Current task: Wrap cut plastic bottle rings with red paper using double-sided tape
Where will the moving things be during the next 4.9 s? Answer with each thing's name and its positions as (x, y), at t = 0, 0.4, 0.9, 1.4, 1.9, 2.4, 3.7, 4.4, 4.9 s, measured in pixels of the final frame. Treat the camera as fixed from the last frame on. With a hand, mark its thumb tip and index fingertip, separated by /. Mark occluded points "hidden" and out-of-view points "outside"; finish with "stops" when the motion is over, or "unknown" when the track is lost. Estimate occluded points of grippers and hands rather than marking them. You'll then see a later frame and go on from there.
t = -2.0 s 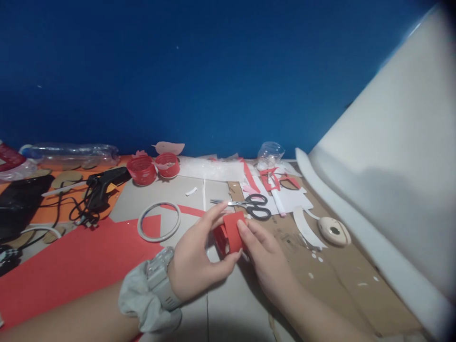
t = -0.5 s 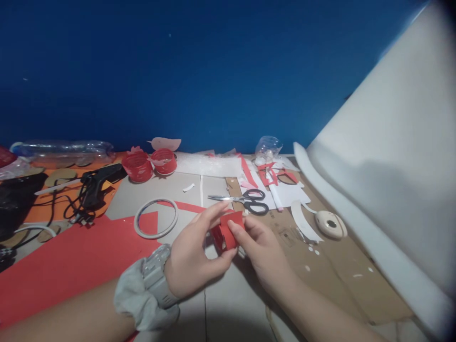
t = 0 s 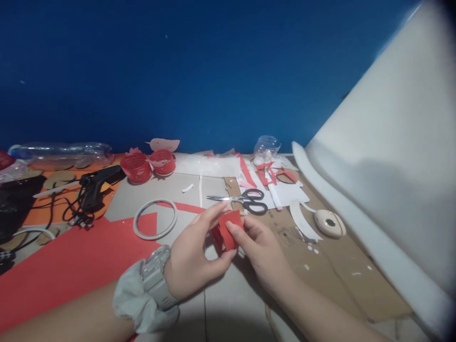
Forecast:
red paper-wrapped bottle ring: (226, 232) (227, 231) (229, 230) (229, 228) (223, 227) (223, 230) (219, 225) (227, 214) (228, 209)
left hand: (230, 244)/(227, 201) (230, 245)/(227, 199) (231, 248)/(226, 200) (234, 248)/(218, 192) (221, 225)/(231, 207) (220, 221)/(234, 207) (221, 222)/(226, 205) (226, 224)/(227, 218) (222, 216)/(224, 226)
right hand: (227, 221)/(223, 228) (228, 220)/(222, 226) (229, 220)/(226, 229) (230, 221)/(232, 238) (225, 234)/(232, 252) (225, 232)/(225, 248) (228, 222)/(232, 241) (239, 213)/(238, 234) (238, 214)/(240, 229)

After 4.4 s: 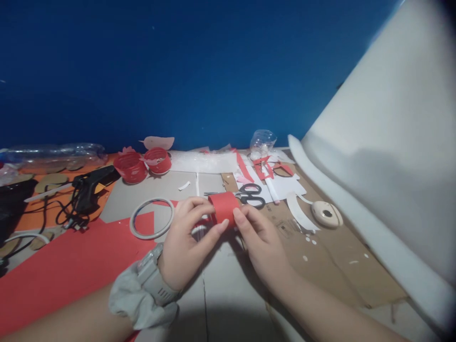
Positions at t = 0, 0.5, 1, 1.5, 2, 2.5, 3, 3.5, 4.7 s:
red paper-wrapped bottle ring: (224, 211) (224, 206) (222, 206) (224, 220) (221, 216) (227, 207) (194, 289) (194, 289) (194, 283)
left hand: (223, 221)/(224, 215) (218, 214)/(221, 223) (213, 199)/(214, 215) (206, 201)/(212, 195) (215, 202)/(216, 195) (169, 179)/(170, 158) (100, 125)/(143, 113) (128, 176)/(140, 155) (177, 285)/(188, 257)
right hand: (235, 209)/(235, 230) (234, 211)/(237, 225) (222, 232)/(246, 193) (217, 235)/(241, 189) (235, 210)/(241, 186) (240, 200)/(236, 184) (216, 237)/(203, 223) (233, 231)/(217, 234) (210, 260)/(191, 237)

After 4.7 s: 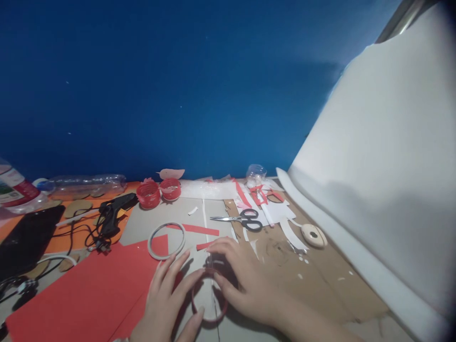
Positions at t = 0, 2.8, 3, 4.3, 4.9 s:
red paper-wrapped bottle ring: (209, 296) hidden (209, 286) (209, 286) (209, 299)
pink jagged paper cutout: hidden (217, 264) (216, 260) (213, 266) (208, 272)
right hand: (222, 274)/(207, 252) (233, 263)/(234, 282) (230, 259)/(233, 277) (226, 264)/(229, 282) (221, 268)/(221, 285)

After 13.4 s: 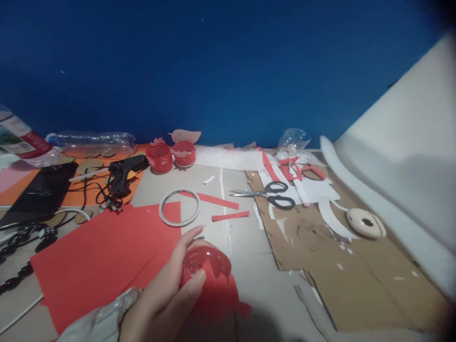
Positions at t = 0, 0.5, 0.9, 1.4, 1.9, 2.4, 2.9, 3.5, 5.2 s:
red paper-wrapped bottle ring: (209, 278) (207, 275) (210, 282) (214, 284) (213, 284) (211, 295) (210, 297) (229, 251) (239, 235)
pink jagged paper cutout: (219, 283) (218, 281) (220, 280) (221, 275) (219, 276) (219, 282) (220, 286) (229, 265) (224, 278)
left hand: (202, 261)/(198, 228) (202, 253)/(196, 226) (206, 262)/(197, 230) (208, 265)/(202, 232) (206, 263)/(204, 233) (207, 270)/(208, 239) (210, 271)/(211, 245) (197, 260)/(199, 227) (204, 283)/(220, 269)

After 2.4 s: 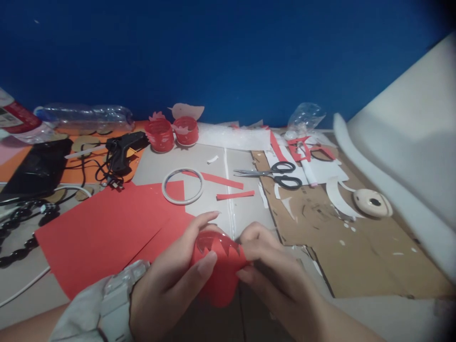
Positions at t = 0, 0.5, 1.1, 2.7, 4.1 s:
red paper-wrapped bottle ring: (217, 266) (216, 268) (234, 227) (244, 213) (244, 213)
pink jagged paper cutout: (226, 254) (227, 258) (235, 240) (230, 251) (249, 266)
left hand: (215, 242)/(213, 216) (218, 243)/(216, 221) (203, 234)/(205, 203) (210, 256)/(227, 242) unknown
right hand: (237, 266)/(230, 277) (232, 272)/(242, 282) (250, 242)/(249, 253) (252, 248)/(245, 247) (264, 278)/(250, 260)

